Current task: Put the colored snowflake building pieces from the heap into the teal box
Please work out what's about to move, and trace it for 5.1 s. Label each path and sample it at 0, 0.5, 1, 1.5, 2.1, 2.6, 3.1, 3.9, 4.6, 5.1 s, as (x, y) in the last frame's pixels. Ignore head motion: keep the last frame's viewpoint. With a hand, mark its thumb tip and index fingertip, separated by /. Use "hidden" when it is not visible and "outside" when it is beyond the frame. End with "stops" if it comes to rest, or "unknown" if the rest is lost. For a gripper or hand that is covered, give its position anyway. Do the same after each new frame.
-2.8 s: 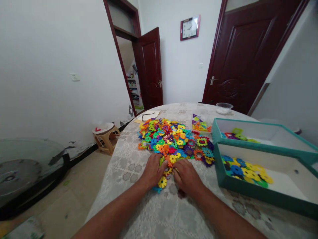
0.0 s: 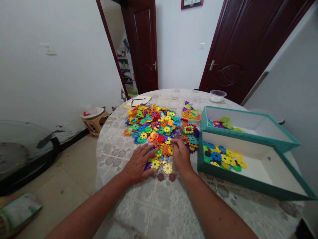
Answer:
small stack of yellow snowflake pieces: (167, 169) (167, 169) (168, 169) (169, 165) (167, 163) (166, 163) (169, 155) (162, 163) (174, 149) (191, 154)
lime green square piece: hidden hidden hidden hidden hidden (154, 158) (152, 156) (155, 157) (143, 145) (143, 144)
left hand: (156, 172)/(158, 151) (153, 164)/(154, 149) (150, 164)/(151, 152) (150, 160)/(152, 153) (150, 160)/(151, 151) (150, 163)/(156, 156) (148, 158)/(150, 160) (149, 156)/(153, 154) (137, 146)/(139, 146) (138, 148)/(140, 145)
right hand: (175, 146)/(170, 143) (173, 150)/(172, 148) (170, 175)/(169, 169) (169, 166)/(168, 169) (166, 165)/(165, 168) (164, 165)/(164, 167) (164, 156)/(165, 156) (159, 153)/(156, 156) (165, 151)/(168, 150) (212, 142)/(212, 136)

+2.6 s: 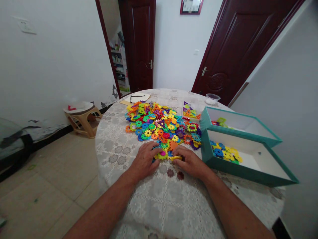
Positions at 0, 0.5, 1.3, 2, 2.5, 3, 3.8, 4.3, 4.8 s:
small stack of yellow snowflake pieces: (176, 158) (178, 150) (171, 158) (186, 145) (202, 149) (217, 153) stops
lime green square piece: (162, 154) (163, 152) (164, 153) (152, 140) (152, 140) (164, 152) (171, 146) (173, 145) (182, 140)
left hand: (158, 159)/(164, 152) (160, 153)/(160, 156) (159, 152)/(161, 150) (147, 142)/(148, 142) (148, 143)/(148, 141) (159, 154)/(162, 151) (151, 159)/(158, 151) (155, 154)/(160, 150) (153, 148)/(154, 140)
right hand: (174, 160)/(174, 162) (175, 151)/(174, 152) (170, 148)/(165, 152) (180, 146)/(179, 145) (220, 138)/(219, 133) (167, 159)/(163, 149) (169, 152)/(172, 144) (172, 149)/(173, 143) (180, 146)/(179, 136)

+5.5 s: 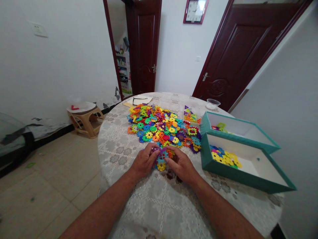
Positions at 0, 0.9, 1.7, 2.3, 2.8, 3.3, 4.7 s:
orange square piece: (170, 153) (222, 123) (212, 127) (212, 127) (212, 127) (212, 127) hidden
purple toothed piece: (160, 151) (152, 143) (158, 151) (176, 144) (166, 150) (162, 154) hidden
light blue square frame piece: hidden (154, 162) (154, 162) (154, 162) (154, 162) (154, 162) (158, 152)
left hand: (159, 150)/(159, 150) (151, 146)/(152, 144) (154, 152)/(157, 145) (149, 160)/(156, 155) (152, 152)/(153, 149) (154, 154)/(158, 156) (155, 159)/(157, 150)
right hand: (166, 158)/(165, 148) (218, 125)/(220, 117) (163, 155)/(158, 151) (174, 148)/(173, 144) (171, 152)/(168, 152) (166, 157)/(163, 149) (167, 159)/(161, 150)

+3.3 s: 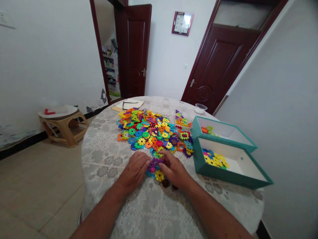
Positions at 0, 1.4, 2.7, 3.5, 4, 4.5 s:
light blue square frame piece: (151, 172) (153, 161) hidden hidden hidden hidden
yellow square frame piece: (166, 164) (166, 164) (166, 164) (163, 152) (170, 148) (181, 149)
left hand: (149, 162)/(152, 165) (150, 168)/(152, 159) (144, 163)/(149, 152) (146, 163)/(150, 158) (150, 167)/(153, 160) (150, 165)/(153, 156)
right hand: (161, 165)/(157, 156) (162, 167)/(156, 157) (174, 160)/(170, 157) (162, 158)/(163, 147) (171, 154)/(168, 144) (178, 150)/(176, 147)

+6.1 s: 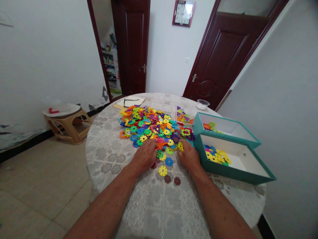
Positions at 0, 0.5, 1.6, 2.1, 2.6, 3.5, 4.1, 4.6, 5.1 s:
yellow square frame piece: (180, 146) (186, 147) (174, 152) (214, 124) (212, 126) hidden hidden hidden hidden
red-orange square frame piece: hidden (177, 144) (168, 152) (205, 126) stops
teal square lattice piece: hidden hidden hidden hidden hidden (174, 152) (170, 158) (168, 153) (163, 154)
left hand: (155, 149)/(159, 149) (157, 144)/(157, 147) (165, 153)/(166, 150) (155, 144)/(156, 146) (153, 145)/(153, 146) (154, 147)/(153, 149) (161, 158)/(165, 151) (164, 159)/(166, 157) (162, 157)/(164, 155)
right hand: (181, 150)/(179, 141) (182, 144)/(182, 139) (168, 158)/(168, 151) (205, 129)/(205, 127) (213, 124)/(215, 118) (179, 156)/(176, 147) (177, 161)/(175, 151) (175, 154)/(172, 155) unknown

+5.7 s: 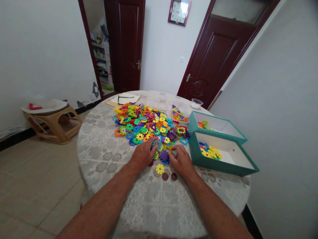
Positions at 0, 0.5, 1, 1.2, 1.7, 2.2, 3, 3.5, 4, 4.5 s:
dark purple square piece: (164, 156) (165, 156) (169, 149) (161, 150) (154, 142) (156, 142) (158, 145) (163, 151) (193, 131) hidden
teal square lattice piece: (158, 145) (154, 143) (158, 147) (159, 145) (153, 139) hidden hidden (163, 148) (194, 129) hidden
left hand: (157, 147)/(158, 139) (153, 144)/(155, 138) (159, 146)/(160, 140) (159, 148)/(161, 140) (154, 141)/(153, 135) (155, 143)/(154, 137) (158, 146)/(157, 142) (161, 151)/(162, 143) (148, 140)/(150, 138) (152, 150)/(154, 144)
right hand: (170, 154)/(170, 149) (168, 161)/(167, 151) (170, 156)/(171, 144) (167, 157)/(166, 144) (171, 152)/(172, 149) (170, 153)/(170, 149) (176, 147)/(175, 142) (169, 151)/(165, 146) (194, 132)/(192, 127) (195, 128)/(193, 125)

